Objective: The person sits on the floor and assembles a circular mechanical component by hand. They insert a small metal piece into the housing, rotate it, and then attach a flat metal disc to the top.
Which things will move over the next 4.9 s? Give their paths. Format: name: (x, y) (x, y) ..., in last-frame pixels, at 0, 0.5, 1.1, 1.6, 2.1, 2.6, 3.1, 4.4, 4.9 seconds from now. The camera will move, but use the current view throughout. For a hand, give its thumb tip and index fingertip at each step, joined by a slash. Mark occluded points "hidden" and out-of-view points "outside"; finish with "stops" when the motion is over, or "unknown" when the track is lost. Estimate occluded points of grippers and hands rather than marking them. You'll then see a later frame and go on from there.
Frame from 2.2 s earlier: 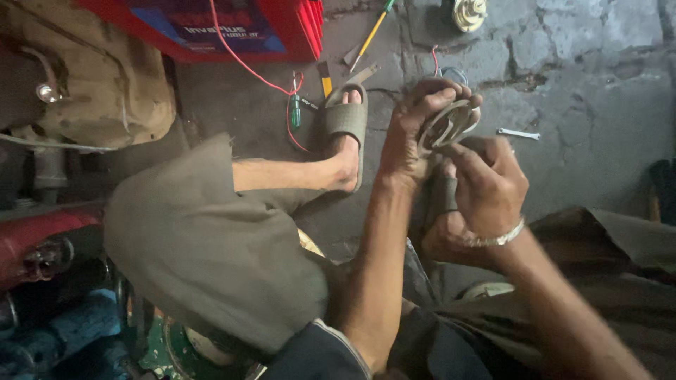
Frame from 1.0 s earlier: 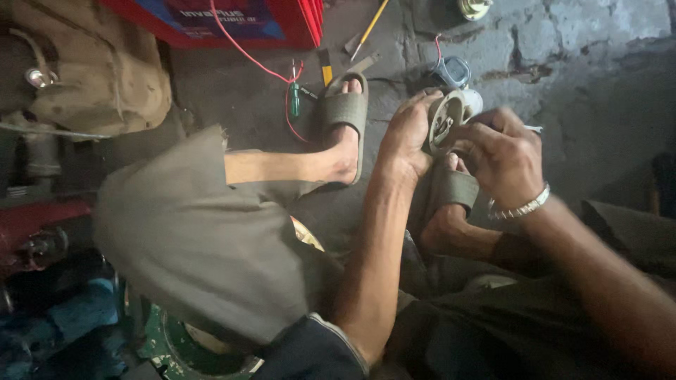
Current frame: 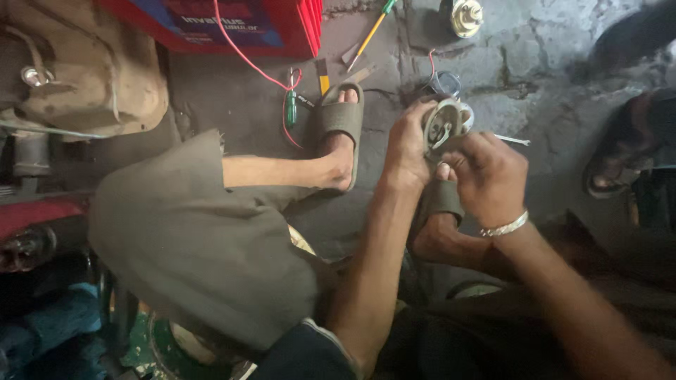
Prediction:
round metal horn housing: (441, 128) (436, 119) (408, 112) (458, 69) (442, 85) (434, 87) (416, 74) outside outside
small dark sandpaper strip: (437, 154) hidden hidden hidden hidden hidden hidden hidden outside
left hand: (427, 102)/(446, 99) (418, 95)/(447, 86) (393, 80)/(416, 74) (445, 38)/(463, 38) (433, 35)/(460, 33) (427, 45)/(443, 47) (404, 24)/(436, 11) outside outside
right hand: (447, 152)/(448, 143) (448, 151)/(433, 137) (427, 134)/(408, 122) (463, 118)/(445, 103) (464, 119)/(453, 105) (444, 105)/(441, 90) (424, 107)/(422, 97) outside outside

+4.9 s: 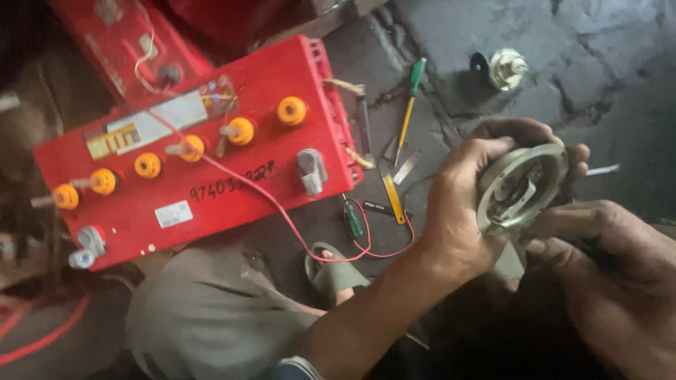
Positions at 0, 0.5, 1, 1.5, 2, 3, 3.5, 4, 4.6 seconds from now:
round metal horn housing: (521, 190) (541, 194) (527, 194) (490, 177) (450, 167) (465, 231) (501, 242) (577, 295) (542, 317)
small dark sandpaper strip: (525, 236) (592, 228) (650, 221) hidden hidden hidden hidden hidden hidden
left hand: (497, 158)/(532, 162) (523, 150)/(556, 166) (514, 150)/(546, 157) (460, 143)/(486, 156) (435, 127)/(454, 140) (458, 195)/(483, 201) (495, 208)/(519, 216) (565, 267)/(566, 252) (552, 311)/(552, 290)
right hand: (531, 243)/(529, 224) (560, 275)/(541, 206) (661, 214)/(661, 214) (541, 301)/(535, 294) (464, 249)/(458, 237) (456, 279)/(447, 275) (541, 284)/(534, 279) (642, 369)/(629, 347) (517, 304)/(518, 300)

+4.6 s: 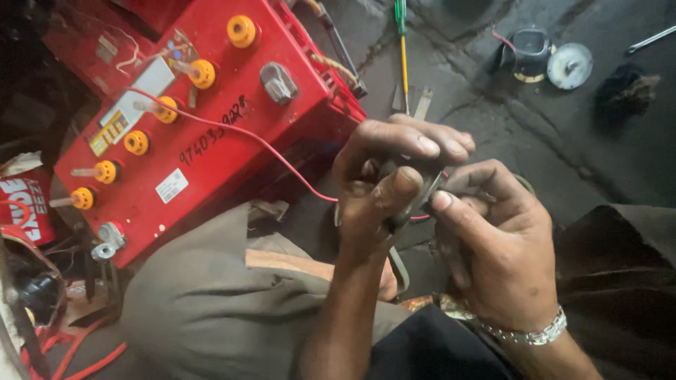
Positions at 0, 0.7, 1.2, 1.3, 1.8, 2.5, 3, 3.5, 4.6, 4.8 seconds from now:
round metal horn housing: (414, 192) (433, 175) (440, 172) (436, 173) (441, 170) (438, 171) (439, 164) (449, 133) (423, 89) (430, 68)
small dark sandpaper strip: hidden hidden hidden hidden (440, 183) (439, 183) (436, 181) (442, 150) hidden hidden
left hand: (409, 181)/(425, 162) (439, 147)/(447, 141) (441, 133)/(452, 132) (440, 132)/(451, 133) (438, 133)/(448, 134) (436, 136)/(443, 134) (440, 131)/(447, 129) (450, 107)/(455, 102) (396, 72)/(422, 61) (392, 48)/(418, 37)
right hand: (441, 197)/(447, 193) (430, 205)/(435, 184) (443, 204)/(436, 186) (445, 202)/(435, 185) (449, 200)/(444, 182) (448, 192)/(443, 181) (449, 194)/(440, 183) (456, 152)/(450, 146) (441, 108)/(434, 108) (443, 87)/(438, 84)

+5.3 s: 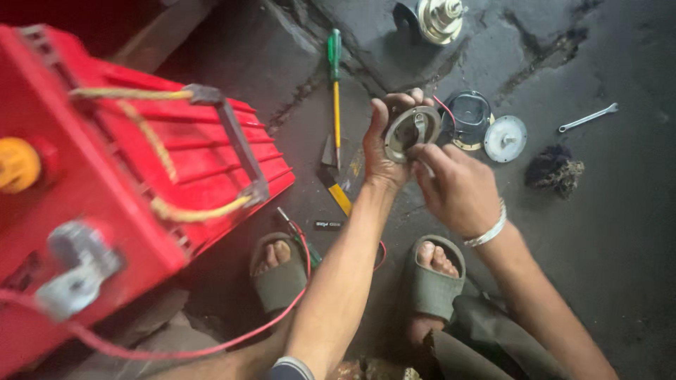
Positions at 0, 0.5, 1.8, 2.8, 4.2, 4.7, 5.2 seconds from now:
round metal horn housing: (412, 133) (418, 158) (409, 156) (400, 166) (397, 180) (407, 175) (407, 175)
small dark sandpaper strip: hidden hidden hidden (446, 180) (441, 197) (442, 191) (439, 198)
left hand: (372, 105)/(406, 104) (418, 140)/(427, 130) (414, 135)/(406, 144) (413, 182)/(416, 153) (388, 191)/(383, 163) (401, 188)/(399, 174) (443, 207)/(433, 201)
right hand: (418, 171)/(414, 158) (416, 186)/(414, 177) (404, 189)/(402, 181) (457, 185)/(448, 178) (453, 198)/(448, 195) (452, 199)/(442, 187) (444, 215)/(447, 194)

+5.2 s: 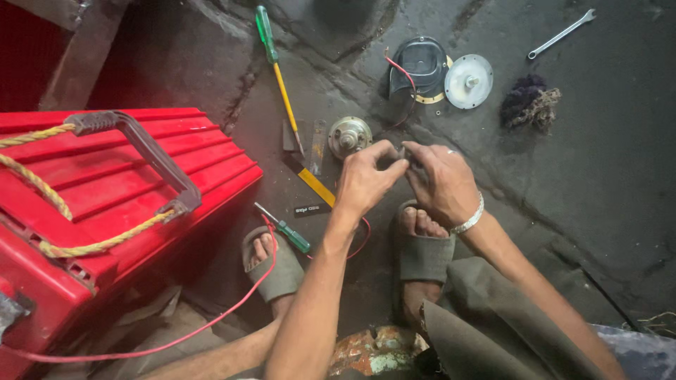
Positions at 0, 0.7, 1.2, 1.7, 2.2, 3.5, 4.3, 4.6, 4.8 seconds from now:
flat silver metal disc: (468, 81) (466, 81) (442, 142) (372, 162) (369, 143) outside hidden hidden hidden
small dark sandpaper strip: (399, 154) (428, 123) (425, 128) (423, 134) hidden hidden hidden hidden hidden
left hand: (406, 162)/(397, 157) (391, 148)/(391, 143) (389, 128)/(404, 116) (351, 127)/(388, 118) (351, 91)/(385, 74) outside unknown
right hand: (410, 171)/(407, 148) (472, 87)/(481, 72) (448, 144)/(438, 124) (440, 132)/(429, 116) (482, 102)/(461, 82) unknown

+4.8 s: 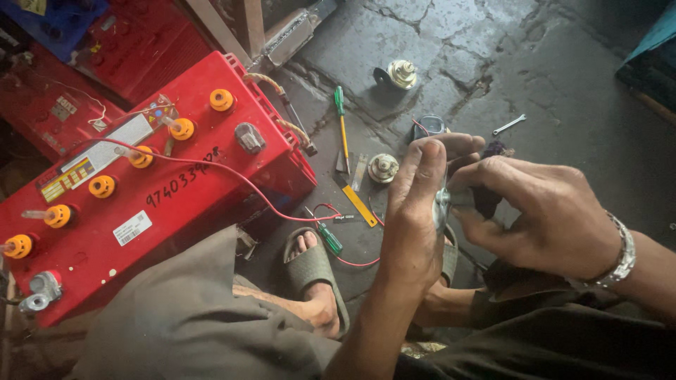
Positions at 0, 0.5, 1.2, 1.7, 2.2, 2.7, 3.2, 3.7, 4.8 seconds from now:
flat silver metal disc: (441, 205) (442, 207) (438, 195) (446, 202) (445, 199) (446, 193) (448, 186) (439, 194) (444, 191)
left hand: (427, 145)/(467, 142) (432, 151)/(466, 148) (419, 145)/(458, 145) (426, 147)/(466, 152) (432, 145)/(463, 143) (435, 155)/(466, 137) (429, 162)/(474, 150) (418, 168)/(472, 155) (416, 155)/(475, 149)
right hand: (467, 218)/(461, 187) (459, 219)/(454, 186) (457, 216)/(455, 193) (462, 216)/(462, 191) (457, 220)/(472, 205) (446, 219)/(462, 199) (447, 219)/(463, 197) (448, 218)/(462, 197) (446, 224)/(465, 195)

